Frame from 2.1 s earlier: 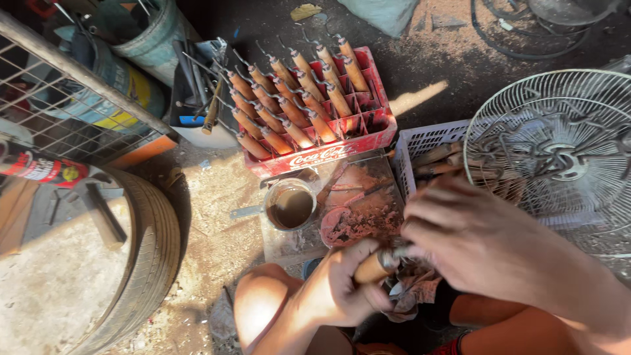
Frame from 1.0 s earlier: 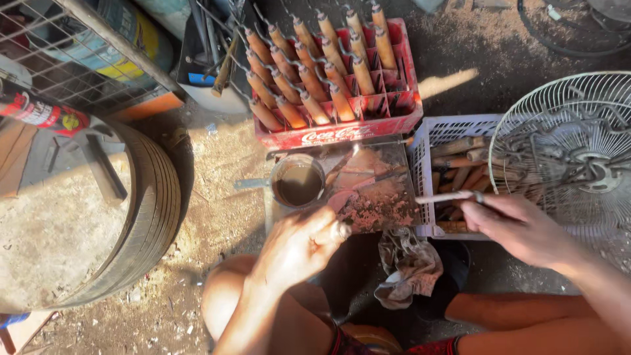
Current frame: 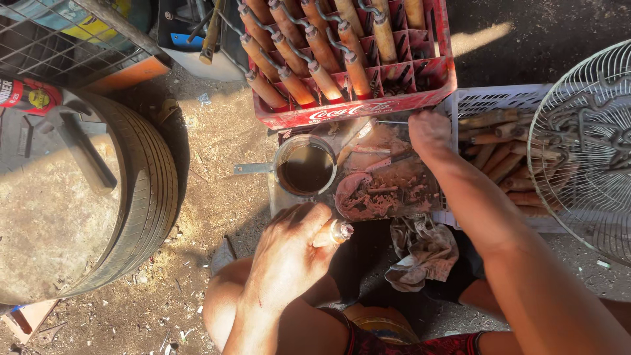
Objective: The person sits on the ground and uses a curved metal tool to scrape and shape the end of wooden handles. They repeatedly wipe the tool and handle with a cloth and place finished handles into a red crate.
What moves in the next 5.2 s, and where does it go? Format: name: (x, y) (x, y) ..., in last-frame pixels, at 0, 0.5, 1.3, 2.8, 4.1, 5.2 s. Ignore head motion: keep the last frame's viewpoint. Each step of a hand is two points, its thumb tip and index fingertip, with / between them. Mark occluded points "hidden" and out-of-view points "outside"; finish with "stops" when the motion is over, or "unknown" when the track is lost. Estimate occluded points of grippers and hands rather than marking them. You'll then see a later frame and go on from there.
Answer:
wooden handle with metal ferrule: (331, 233) (374, 237) (409, 241) (417, 261) (420, 260) (406, 260)
thin metal rod with orange handle: (406, 123) (581, 232) (563, 279) (505, 292) (498, 286) (488, 302)
left hand: (340, 233)/(325, 224) (397, 225)/(375, 226) (423, 247)/(421, 225) (420, 284)/(424, 248) (422, 275)/(431, 241) (415, 269)/(423, 240)
right hand: (420, 127)/(420, 123) (602, 222)/(596, 196) (564, 286)/(580, 261) (483, 280)/(513, 296) (482, 277)/(486, 276) (478, 292)/(494, 301)

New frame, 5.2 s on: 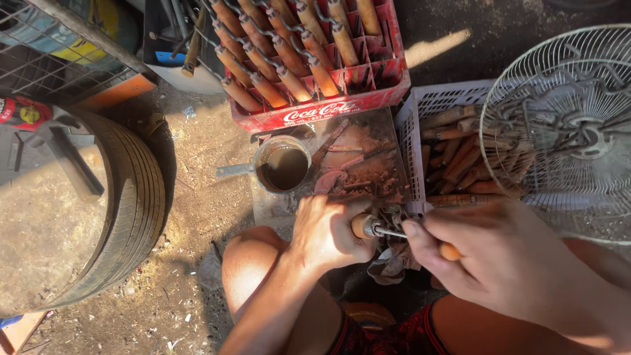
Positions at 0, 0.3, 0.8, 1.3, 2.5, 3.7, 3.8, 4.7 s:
wooden handle with metal ferrule: (361, 226) (360, 223) (367, 218) (379, 217) (378, 229) (311, 212) (302, 197) (289, 192)
thin metal rod with orange handle: (412, 238) (437, 237) (440, 235) (422, 229) (420, 245) (458, 162) (413, 158) (381, 131)
left hand: (369, 233)/(375, 207) (374, 224)/(370, 214) (375, 217)/(369, 213) (380, 224)/(389, 203) (387, 237)/(394, 198) (317, 211)/(311, 204) (310, 197)/(296, 192) (297, 192)/(285, 186)
right hand: (415, 240)/(430, 248) (426, 232)/(448, 248) (426, 238)/(460, 258) (418, 217)/(455, 237) (423, 240)/(470, 252) (480, 158)/(501, 187) (426, 167)/(432, 185) (394, 189)/(392, 180)

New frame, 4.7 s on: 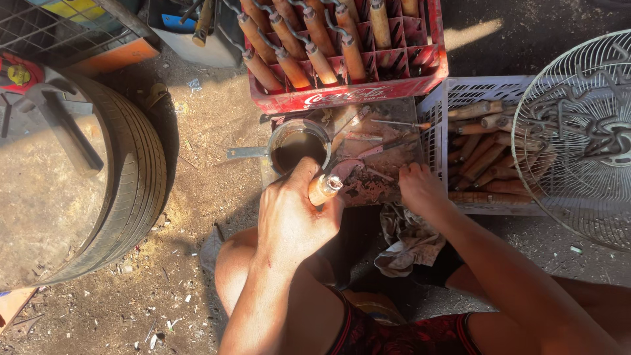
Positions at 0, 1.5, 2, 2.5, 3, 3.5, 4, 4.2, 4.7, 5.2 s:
wooden handle with metal ferrule: (322, 189) (405, 207) (422, 216) (438, 224) (452, 206) (450, 200) (480, 178) (476, 202) (456, 253) (467, 251)
curved metal hook blade: (385, 177) outside (581, 204) (598, 232) hidden hidden hidden hidden outside hidden
left hand: (331, 190)/(319, 182) (409, 212)/(396, 185) (421, 223)/(414, 196) (446, 238)/(444, 210) (479, 206)/(461, 186) (471, 199)/(449, 184) (514, 196)/(471, 155) (493, 202)/(470, 195) (432, 201)/(478, 258) (445, 220)/(479, 255)
right hand: (410, 187)/(409, 177) (528, 204)/(526, 181) (488, 212)/(483, 185) (507, 225)/(488, 203) (513, 198)/(488, 163) (533, 205)/(547, 149) (548, 145)/(570, 130) (520, 159)/(518, 153) (511, 174)/(490, 162) (525, 300)/(550, 145)

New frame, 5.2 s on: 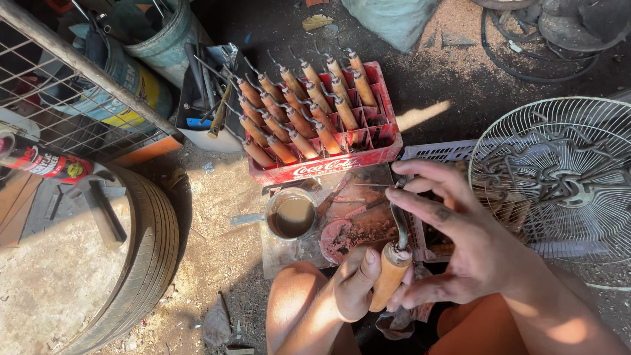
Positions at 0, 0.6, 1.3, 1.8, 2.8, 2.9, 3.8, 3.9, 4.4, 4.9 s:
wooden handle with metal ferrule: (388, 277) (399, 272) (397, 285) (378, 261) (380, 215) (378, 219) (364, 205) (359, 204) (305, 205) (278, 221)
curved metal hook blade: (398, 215) (408, 238) (421, 255) (383, 229) (365, 186) (391, 198) (390, 161) (383, 160) (322, 157) (286, 178)
left hand: (364, 252)/(404, 282) (393, 269)/(406, 259) (391, 264)/(394, 269) (357, 245)/(387, 252) (391, 221)/(376, 203) (395, 224)/(374, 204) (378, 217)/(355, 194) (371, 216)/(344, 193) (317, 213)/(299, 198) (295, 225)/(272, 214)
right hand: (405, 303)/(395, 195) (420, 252)/(366, 218) (414, 270)/(348, 243) (428, 248)/(360, 221) (393, 217)/(395, 192) (389, 214)/(391, 189) (389, 201)/(391, 185) (391, 203)/(393, 190) (361, 225)/(364, 219) (303, 212)/(304, 207)

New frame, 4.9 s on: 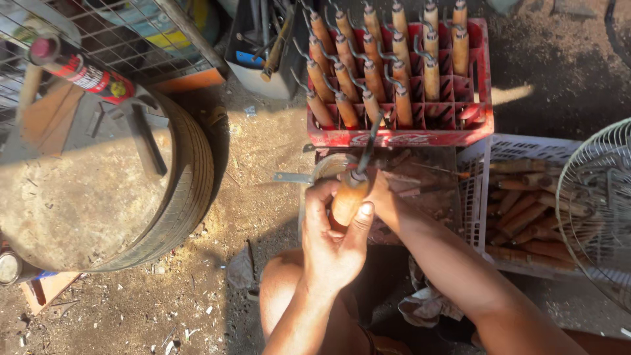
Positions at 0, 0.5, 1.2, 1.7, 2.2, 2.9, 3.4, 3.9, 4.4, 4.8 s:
wooden handle with metal ferrule: (349, 197) (382, 213) (507, 260) (502, 261) (494, 254) (498, 242) (497, 237) (497, 247) (512, 249) (509, 249)
curved metal hook blade: (369, 148) (403, 154) (565, 203) (554, 211) (546, 206) (534, 182) (524, 175) (532, 187) (565, 204) (564, 206)
left hand: (369, 206)/(343, 187) (407, 221)/(378, 194) (548, 285)/(520, 242) (531, 280)/(507, 241) (523, 275)/(500, 236) (526, 253)/(493, 222) (524, 251)/(490, 221) (522, 266)/(488, 228) (530, 273)/(510, 227) (529, 268)/(508, 225)
right hand: (352, 183)/(353, 178) (378, 203)/(368, 191) (558, 279)/(584, 249) (554, 274)/(582, 251) (554, 279)/(584, 263) (536, 254)/(564, 230) (545, 241)/(572, 217) (549, 259)/(604, 226) (538, 263)/(585, 232) (541, 263)/(575, 219)

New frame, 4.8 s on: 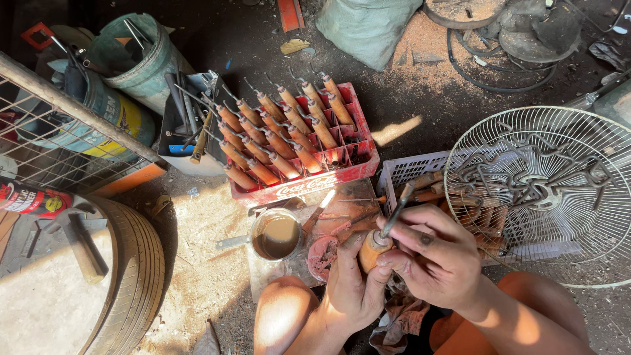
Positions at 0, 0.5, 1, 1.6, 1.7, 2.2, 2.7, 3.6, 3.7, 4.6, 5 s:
wooden handle with metal ferrule: (373, 251) (368, 246) (367, 244) (368, 246) (370, 250) (379, 264) (382, 289) (371, 288) (366, 291) (382, 296) (377, 251)
curved metal hook blade: (396, 209) (375, 193) (357, 200) (359, 202) (360, 202) (381, 211) (386, 214) (377, 213) (382, 215) (380, 228) (383, 211)
left hand: (388, 263)/(368, 233) (391, 255)/(358, 229) (385, 254)/(358, 229) (386, 257)/(356, 232) (384, 260)/(357, 232) (380, 271)/(379, 245) (364, 270)/(390, 254) (350, 253)/(388, 270) (345, 258)/(389, 270) (360, 264)/(404, 273) (370, 263)/(386, 263)
right hand: (379, 255)/(384, 218) (382, 241)/(386, 217) (395, 232)/(388, 221) (398, 232)/(378, 225) (391, 241)/(389, 219) (373, 273)/(367, 216) (377, 295)/(376, 217) (382, 287)/(365, 213) (391, 278)/(365, 214) (375, 278)/(364, 232) (364, 264)/(366, 201)

